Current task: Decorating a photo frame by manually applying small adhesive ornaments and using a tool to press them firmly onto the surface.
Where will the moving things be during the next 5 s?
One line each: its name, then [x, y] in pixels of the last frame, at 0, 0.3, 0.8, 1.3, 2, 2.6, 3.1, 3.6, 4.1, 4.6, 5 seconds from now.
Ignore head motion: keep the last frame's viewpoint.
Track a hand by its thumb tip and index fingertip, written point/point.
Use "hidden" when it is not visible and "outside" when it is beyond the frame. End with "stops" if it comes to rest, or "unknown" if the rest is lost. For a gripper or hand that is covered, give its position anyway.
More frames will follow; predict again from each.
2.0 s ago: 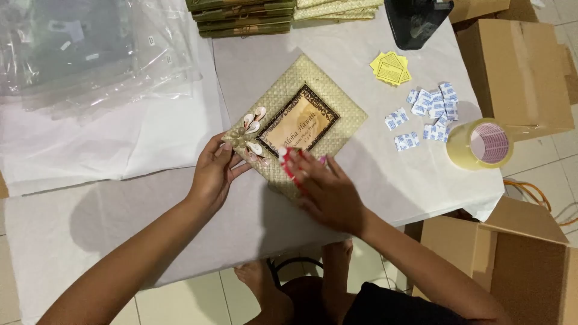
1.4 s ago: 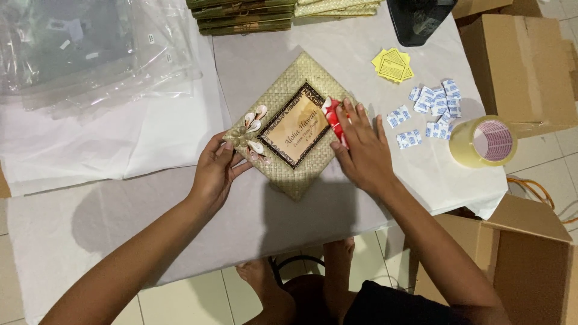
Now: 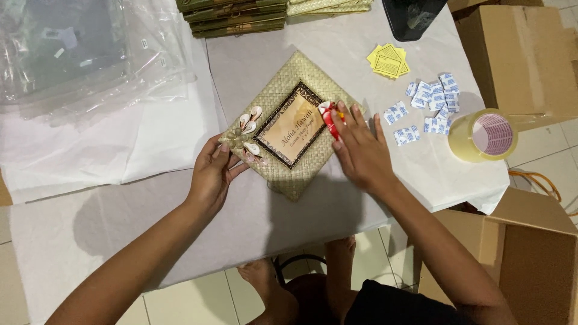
small red patterned cloth: [331, 118] [333, 140] [311, 156] [339, 117] [309, 162] [346, 121] [306, 170] [334, 132] [312, 154] [312, 136] [343, 114]
right hand: [333, 141]/[330, 112] [338, 146]/[332, 138] [312, 170]/[305, 147] [342, 131]/[338, 107] [313, 169]/[307, 167] [357, 123]/[350, 120] [302, 170]/[301, 166] [333, 133]/[331, 124] [318, 164]/[308, 161] [323, 151]/[316, 148] [351, 123]/[342, 119]

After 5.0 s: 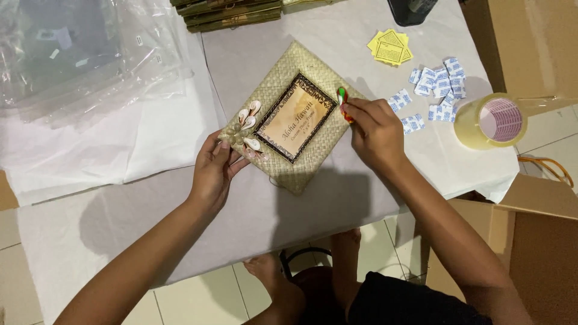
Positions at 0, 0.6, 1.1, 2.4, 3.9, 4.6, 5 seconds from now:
small red patterned cloth: [344, 105] [317, 157] [342, 115] [297, 175] [313, 156] [328, 129] [351, 108]
right hand: [353, 113]/[343, 110] [316, 158]/[312, 151] [348, 113]/[345, 107] [296, 174]/[292, 169] [317, 159]/[309, 155] [328, 127]/[326, 123] [352, 104]/[350, 99]

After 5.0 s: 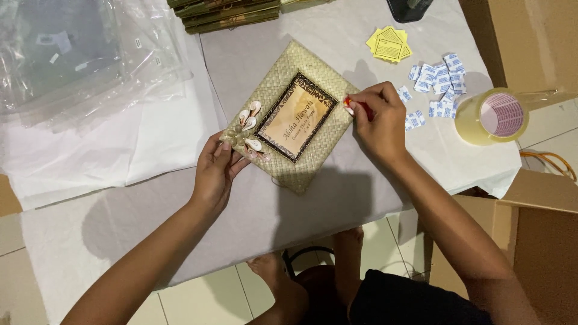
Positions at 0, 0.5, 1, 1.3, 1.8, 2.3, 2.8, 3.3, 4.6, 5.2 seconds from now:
woven photo frame with sandal ornaments: [296, 117] [297, 117] [295, 111] [296, 110] [298, 118] [299, 116] [291, 115] [288, 119] [319, 128] [290, 127]
small red patterned cloth: [352, 106] [337, 126] [341, 112] [359, 101] [366, 106] [372, 107] [367, 112] [362, 90] [372, 81] [351, 107]
left hand: [226, 143]/[231, 131] [226, 144]/[230, 131] [229, 139]/[233, 127] [230, 141]/[233, 128] [228, 142]/[229, 129] [224, 140]/[222, 127] [242, 145]/[217, 124] [249, 153]/[214, 119] [264, 161]/[246, 130] [239, 157]/[224, 140]
right hand: [353, 102]/[351, 97] [336, 127]/[336, 122] [345, 108]/[342, 105] [354, 94]/[354, 91] [360, 99]/[361, 98] [364, 100]/[365, 99] [357, 106]/[361, 105] [349, 82]/[352, 81] [361, 75]/[351, 71] [335, 115]/[338, 102]

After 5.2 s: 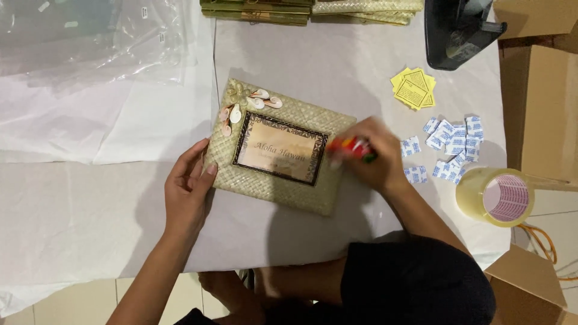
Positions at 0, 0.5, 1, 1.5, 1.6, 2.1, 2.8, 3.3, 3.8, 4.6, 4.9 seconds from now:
small red patterned cloth: [349, 148] [341, 155] [351, 146] [348, 142] [350, 138] [343, 140] [341, 132] [350, 127] [331, 140] [335, 148] [334, 140]
left hand: [217, 167]/[207, 143] [215, 168]/[206, 143] [210, 168]/[199, 142] [230, 175]/[207, 141] [231, 175]/[208, 141] [229, 176]/[207, 142] [229, 176]/[209, 142] stops
right hand: [329, 151]/[336, 139] [326, 154]/[330, 148] [339, 142]/[340, 141] [339, 135]/[337, 130] [344, 131]/[343, 131] [348, 140]/[341, 142] [348, 127]/[336, 127] [361, 122]/[350, 122] [340, 133]/[328, 136] [337, 148]/[330, 150] [342, 136]/[330, 139]

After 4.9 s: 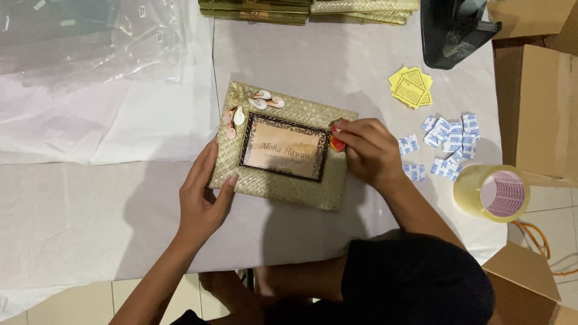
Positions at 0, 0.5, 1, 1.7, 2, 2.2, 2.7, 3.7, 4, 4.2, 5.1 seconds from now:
small red patterned cloth: [337, 138] [352, 120] [336, 145] [357, 122] [333, 151] [338, 142] [355, 124] [355, 119] [363, 129] [345, 157] [360, 127]
right hand: [345, 134]/[333, 137] [363, 118]/[352, 111] [340, 140]/[332, 146] [365, 117]/[357, 116] [335, 146]/[331, 155] [343, 135]/[335, 142] [364, 120]/[355, 119] [354, 126]/[349, 127] [360, 128]/[361, 120] [341, 150]/[336, 155] [358, 127]/[356, 120]

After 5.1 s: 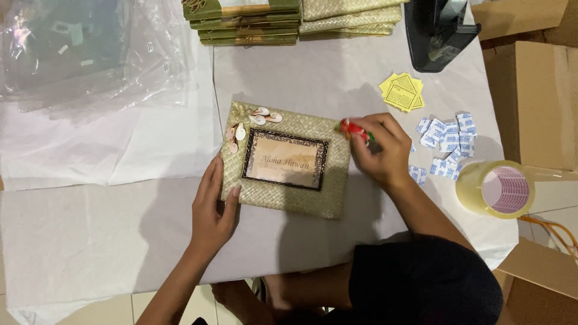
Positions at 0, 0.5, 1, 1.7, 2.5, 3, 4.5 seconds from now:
small red patterned cloth: [355, 131] [345, 139] [343, 157] [351, 131] [346, 139] [358, 142] [351, 140]
right hand: [353, 131]/[351, 125] [345, 138]/[337, 136] [339, 152]/[332, 152] [353, 129]/[344, 124] [348, 136]/[340, 135] [357, 133]/[350, 134] [352, 133]/[343, 131]

